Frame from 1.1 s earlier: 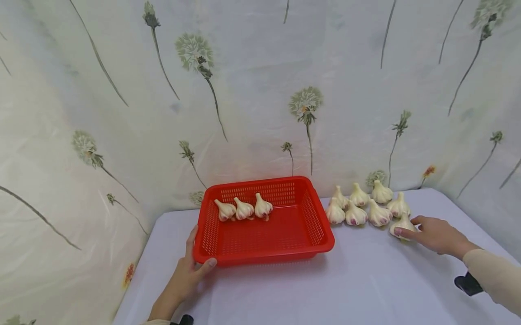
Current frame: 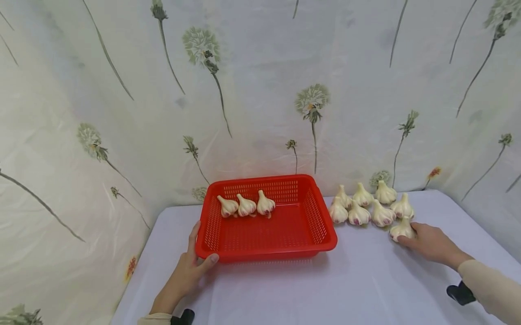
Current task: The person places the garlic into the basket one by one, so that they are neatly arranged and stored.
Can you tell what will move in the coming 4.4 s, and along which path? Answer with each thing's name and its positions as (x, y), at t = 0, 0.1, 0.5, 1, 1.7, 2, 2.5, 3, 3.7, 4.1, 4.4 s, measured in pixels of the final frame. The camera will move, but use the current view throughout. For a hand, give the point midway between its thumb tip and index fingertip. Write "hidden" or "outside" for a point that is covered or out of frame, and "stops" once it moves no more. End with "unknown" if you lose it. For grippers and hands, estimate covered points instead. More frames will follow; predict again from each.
white garlic bulb: (401, 230) (401, 231) (400, 225) (392, 205) (335, 177) (314, 175) (297, 178) (291, 188) (285, 196) (284, 202) (284, 202)
right hand: (409, 229) (407, 229) (405, 226) (395, 210) (342, 177) (323, 177) (305, 178) (299, 189) (294, 198) stops

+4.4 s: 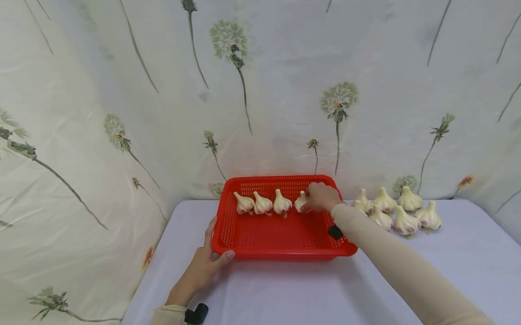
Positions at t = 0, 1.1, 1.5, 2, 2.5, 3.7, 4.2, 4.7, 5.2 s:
right hand: (311, 201) (309, 205) (310, 204) (320, 197) (352, 186) (361, 212) (366, 211) (361, 213) (357, 211)

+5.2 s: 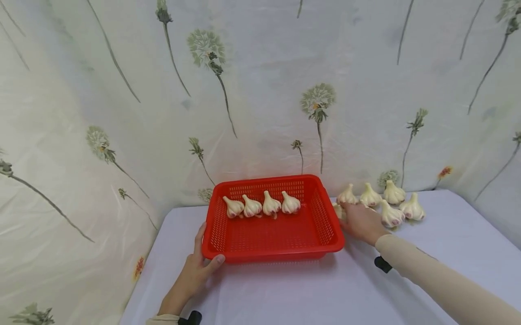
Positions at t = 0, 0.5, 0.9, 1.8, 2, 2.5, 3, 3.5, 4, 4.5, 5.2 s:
white garlic bulb: (339, 211) (338, 211) (338, 210) (344, 187) (341, 180) (321, 180) (294, 187) (280, 188) (259, 200) (245, 209) (234, 224)
right hand: (343, 208) (345, 211) (344, 210) (351, 193) (347, 187) (330, 183) (305, 193) (294, 194) (270, 199) (256, 207) (246, 222)

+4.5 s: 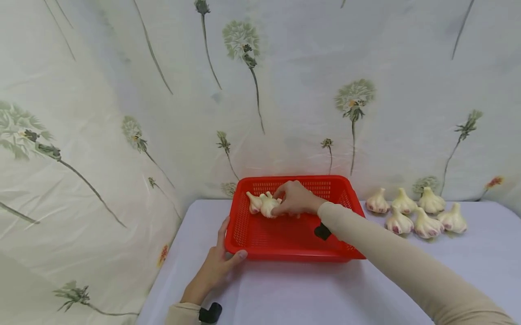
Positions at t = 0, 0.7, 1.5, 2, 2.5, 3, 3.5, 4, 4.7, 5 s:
white garlic bulb: (269, 207) (258, 222) stops
right hand: (281, 206) (269, 220) (268, 219) (267, 219) (271, 213) (310, 189) (367, 191) (396, 203) (402, 223) (401, 226)

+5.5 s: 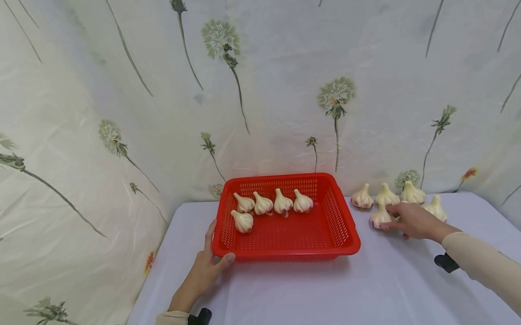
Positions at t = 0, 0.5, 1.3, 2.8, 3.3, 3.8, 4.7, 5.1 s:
white garlic bulb: (380, 218) (379, 219) (378, 204) (295, 187) (277, 203) (269, 211) (266, 220) (266, 220)
right hand: (386, 221) (386, 224) (384, 203) (305, 190) (286, 203) (279, 209) (275, 217) (275, 217)

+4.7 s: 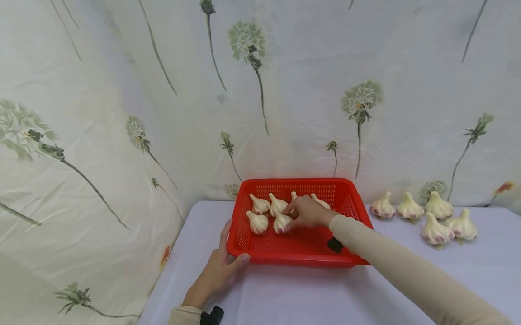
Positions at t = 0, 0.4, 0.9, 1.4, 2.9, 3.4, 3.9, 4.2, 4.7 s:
right hand: (290, 220) (291, 221) (290, 220) (306, 213) (445, 226) (441, 232) (440, 235) (438, 234) (438, 227)

